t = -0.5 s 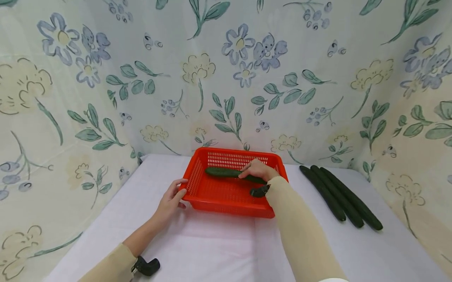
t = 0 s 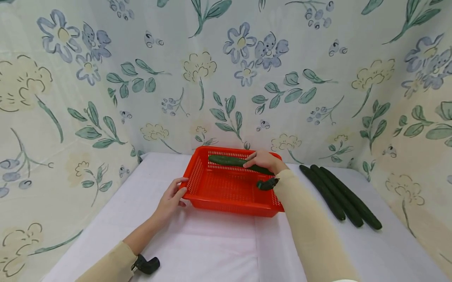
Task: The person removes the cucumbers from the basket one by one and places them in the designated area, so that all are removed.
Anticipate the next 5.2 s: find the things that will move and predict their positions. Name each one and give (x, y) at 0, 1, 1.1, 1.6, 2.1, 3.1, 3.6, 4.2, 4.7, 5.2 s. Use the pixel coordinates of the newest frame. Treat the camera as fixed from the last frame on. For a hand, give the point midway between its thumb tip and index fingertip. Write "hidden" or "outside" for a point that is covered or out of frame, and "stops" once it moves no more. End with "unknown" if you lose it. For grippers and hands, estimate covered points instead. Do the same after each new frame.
dark green cucumber: (242, 164) (262, 151) (265, 151) (285, 151) (299, 155) (309, 166) (312, 176) (308, 185) (307, 189) (308, 189)
right hand: (247, 163) (264, 154) (267, 153) (285, 149) (300, 156) (315, 169) (316, 179) (314, 190) (314, 193) (313, 193)

